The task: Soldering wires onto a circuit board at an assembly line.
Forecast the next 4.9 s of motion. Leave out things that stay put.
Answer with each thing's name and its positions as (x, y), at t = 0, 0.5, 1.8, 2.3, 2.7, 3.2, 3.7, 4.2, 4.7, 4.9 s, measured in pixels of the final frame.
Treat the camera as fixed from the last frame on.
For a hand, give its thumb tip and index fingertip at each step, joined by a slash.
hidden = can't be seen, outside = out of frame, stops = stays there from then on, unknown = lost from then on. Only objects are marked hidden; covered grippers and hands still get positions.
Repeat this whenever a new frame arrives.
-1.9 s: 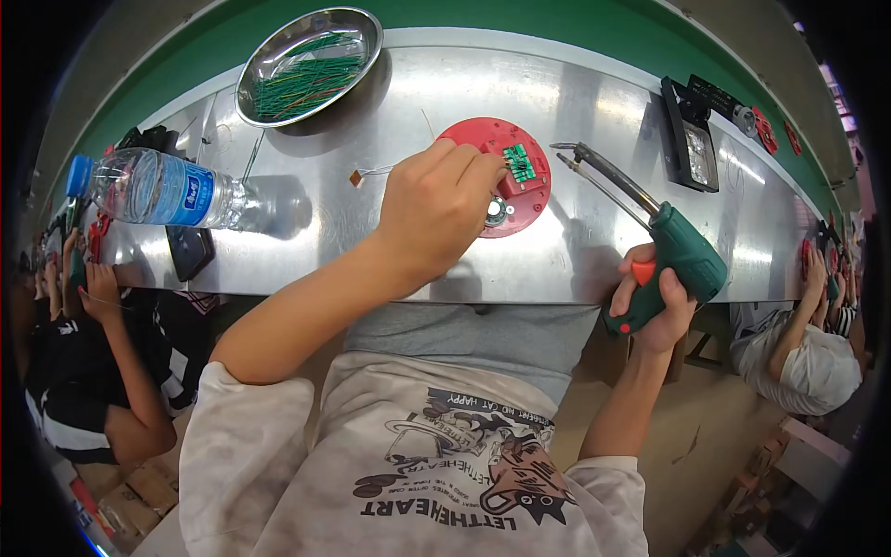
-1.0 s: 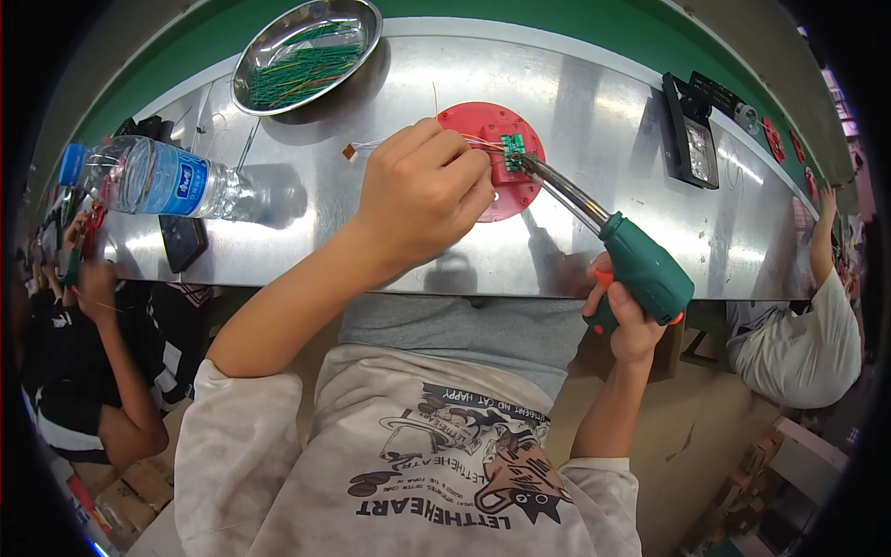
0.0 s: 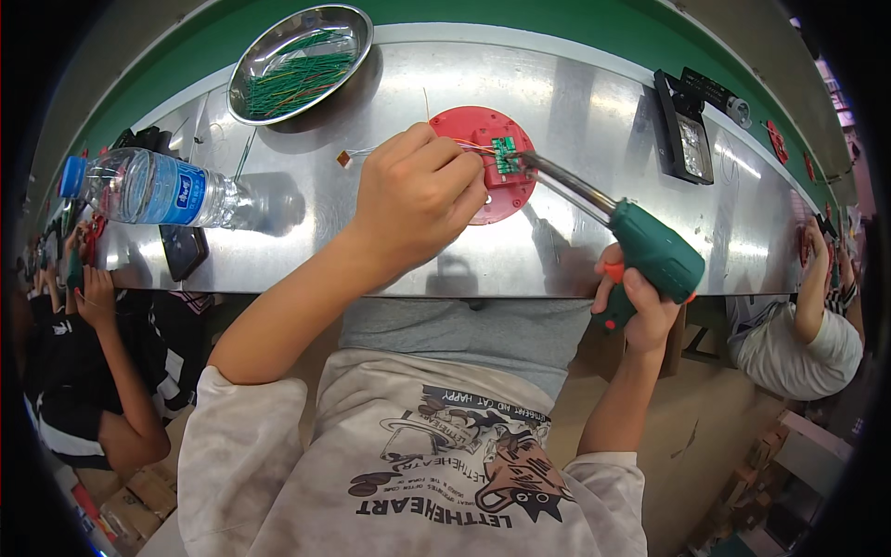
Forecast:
green soldering gun: (650, 251) (686, 261) (743, 286) (741, 291) (743, 295) (739, 302) (741, 307) (744, 306) stops
left hand: (475, 175)/(469, 175) (478, 176)/(471, 176) (580, 75)/(600, 56) (630, 212)/(644, 180) (557, 307)/(585, 293) (696, 162)/(698, 158) (687, 159)/(690, 155) (506, 119)/(499, 114) (452, 63)/(443, 13) (433, 62)/(403, 28)
right hand: (628, 271)/(615, 236) (672, 276)/(662, 233) (734, 278)/(722, 259) (732, 282)/(723, 262) (734, 287)/(725, 264) (732, 291)/(726, 271) (734, 294)/(729, 276) (735, 291)/(725, 278) (744, 283)/(729, 272) (742, 288)/(730, 274)

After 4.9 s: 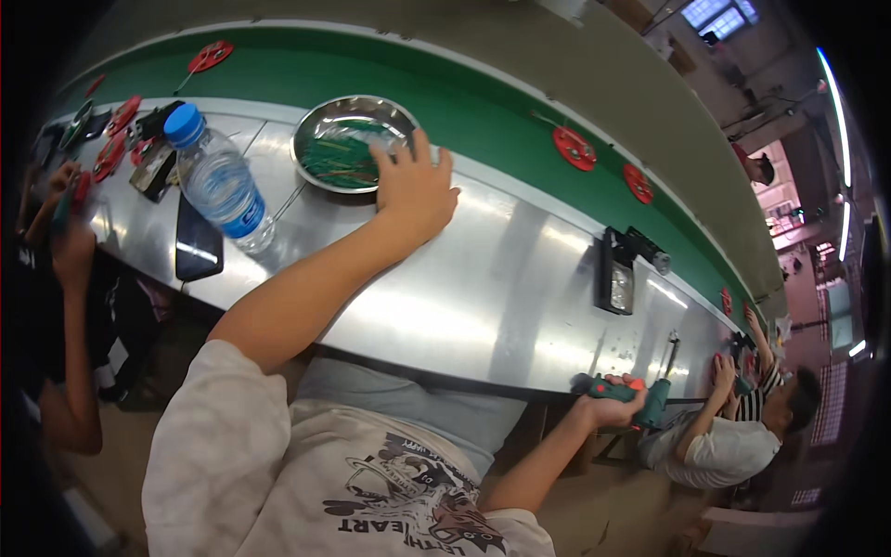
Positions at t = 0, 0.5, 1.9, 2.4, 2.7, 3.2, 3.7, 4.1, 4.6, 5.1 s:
green soldering gun: (651, 401) (646, 397) (647, 398) (672, 404) (690, 390) (693, 351) (691, 328) (688, 332) (686, 323) (686, 313)
left hand: (452, 189)/(440, 152) (452, 196)/(429, 169) (449, 185)/(460, 139) (479, 211)/(528, 180) (487, 218)/(540, 195) (505, 232)/(530, 180) (546, 185)/(549, 137) (557, 177)/(576, 137) (575, 136)/(602, 91) (570, 120)/(590, 72)
right hand: (647, 391)/(638, 381) (641, 383)/(626, 377) (641, 383)/(637, 369) (673, 389)/(664, 371) (690, 375)/(683, 361) (686, 335)/(688, 328) (686, 318)/(685, 309) (686, 319)/(681, 311) (687, 316)/(680, 302) (683, 307)/(676, 295)

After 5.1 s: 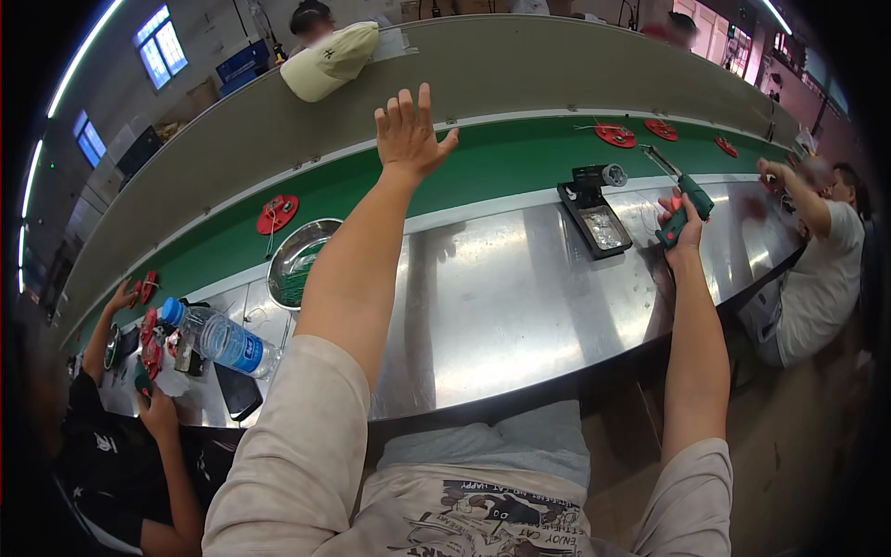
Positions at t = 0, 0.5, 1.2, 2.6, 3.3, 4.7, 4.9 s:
left hand: (450, 131)/(423, 86) (441, 134)/(415, 92) (448, 148)/(423, 107) (511, 171)/(471, 126) (491, 182)/(467, 151) (326, 271)/(325, 265) (329, 272)/(331, 265)

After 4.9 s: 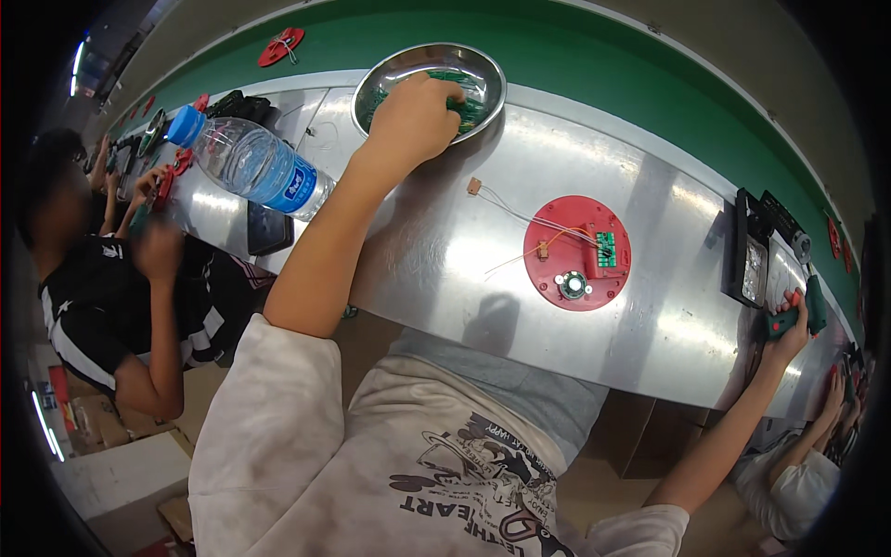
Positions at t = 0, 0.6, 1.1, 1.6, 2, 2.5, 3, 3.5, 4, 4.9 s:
green soldering gun: (812, 304) (811, 307) (812, 310) (789, 403) (687, 389) (683, 392) (707, 375) (693, 376) (685, 381) (701, 377)
thin green wire: hidden hidden (498, 89) (549, 177) (580, 248) stops
left hand: (443, 111)/(449, 103) (458, 101)/(454, 94) (490, 100)/(494, 90) (554, 260)/(559, 253) (564, 263)/(560, 261) (561, 263)/(558, 262) (561, 259)/(564, 256) (565, 261)/(563, 256) stops
right hand: (800, 297)/(796, 285) (800, 301)/(796, 288) (802, 301)/(797, 291) (766, 388)/(773, 365) (645, 400)/(653, 365) (637, 395)/(648, 369) (671, 387)/(668, 363) (660, 392)/(662, 361) (645, 394)/(650, 365) (664, 387)/(669, 356)

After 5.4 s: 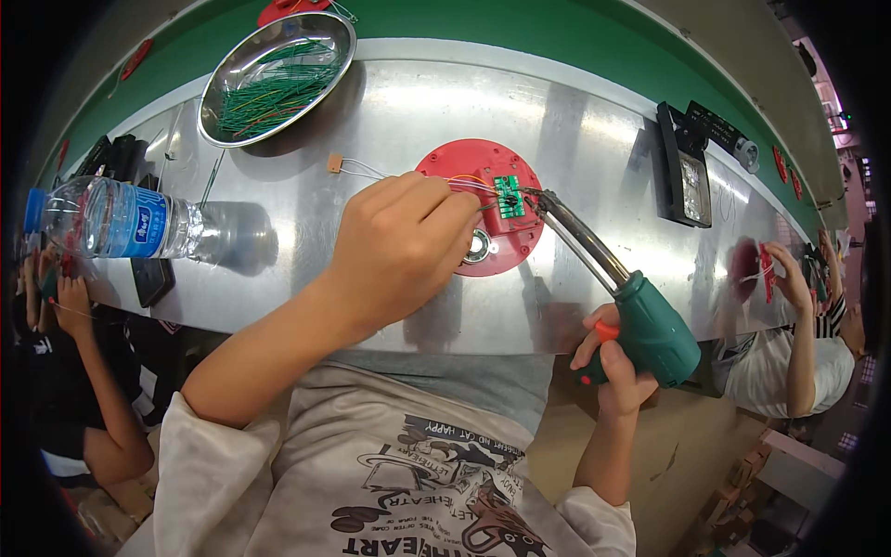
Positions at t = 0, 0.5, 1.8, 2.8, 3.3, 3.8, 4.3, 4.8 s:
green soldering gun: (650, 327) (645, 333) (641, 337) (696, 274) (710, 284) (722, 297) stops
red disc with circuit board: (479, 206) (479, 206) (479, 206) (479, 206) (490, 218) (623, 163) (671, 61) (671, 61)
red disc with circuit board: (292, 8) (292, 8) (292, 8) (292, 8) (292, 8) (292, 8) (504, 14) (465, 14)
left hand: (464, 218)/(466, 206) (468, 221)/(468, 210) (471, 222)/(464, 217) (466, 220)/(465, 213) (463, 229)/(458, 219) (606, 158)/(610, 115) (535, 9)/outside (479, 2)/outside
right hand: (606, 346)/(608, 301) (600, 353)/(610, 294) (595, 355)/(601, 310) (680, 296)/(656, 267) (696, 299)/(675, 264) (711, 305)/(693, 277) stops

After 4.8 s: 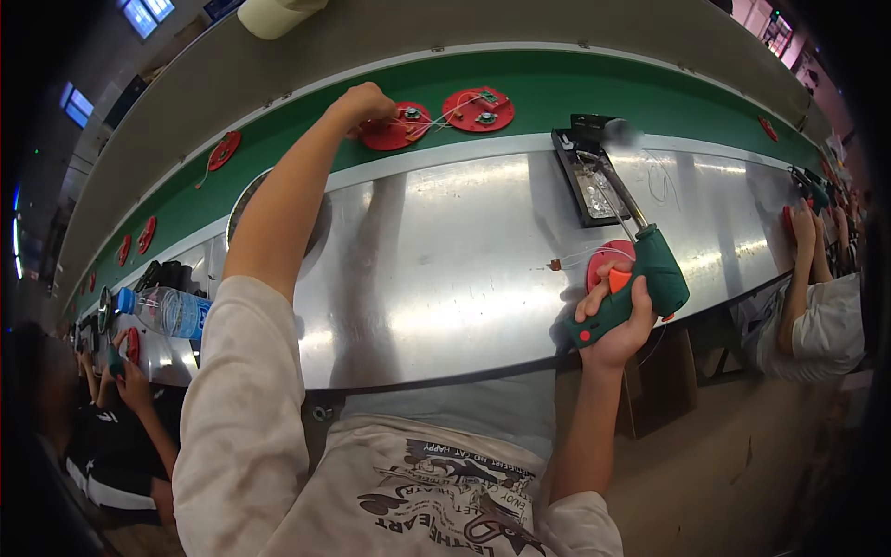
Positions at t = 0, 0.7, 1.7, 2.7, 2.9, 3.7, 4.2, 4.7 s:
green soldering gun: (656, 272) (651, 265) (662, 260) (652, 269) (572, 313) (514, 324) (535, 309) (534, 316)
red disc with circuit board: (394, 125) (367, 134) (397, 266) (377, 274) stops
left hand: (394, 115)/(379, 118) (362, 119)/(362, 110) (382, 264)/(386, 254) (316, 224)/(321, 207) (355, 279)/(361, 264) (370, 280)/(370, 272) stops
right hand: (645, 278)/(615, 263) (642, 275)/(613, 260) (654, 273)/(625, 256) (640, 287)/(612, 262) (540, 339)/(540, 294) (487, 355)/(491, 326) (508, 336)/(515, 296) (504, 342)/(515, 301)

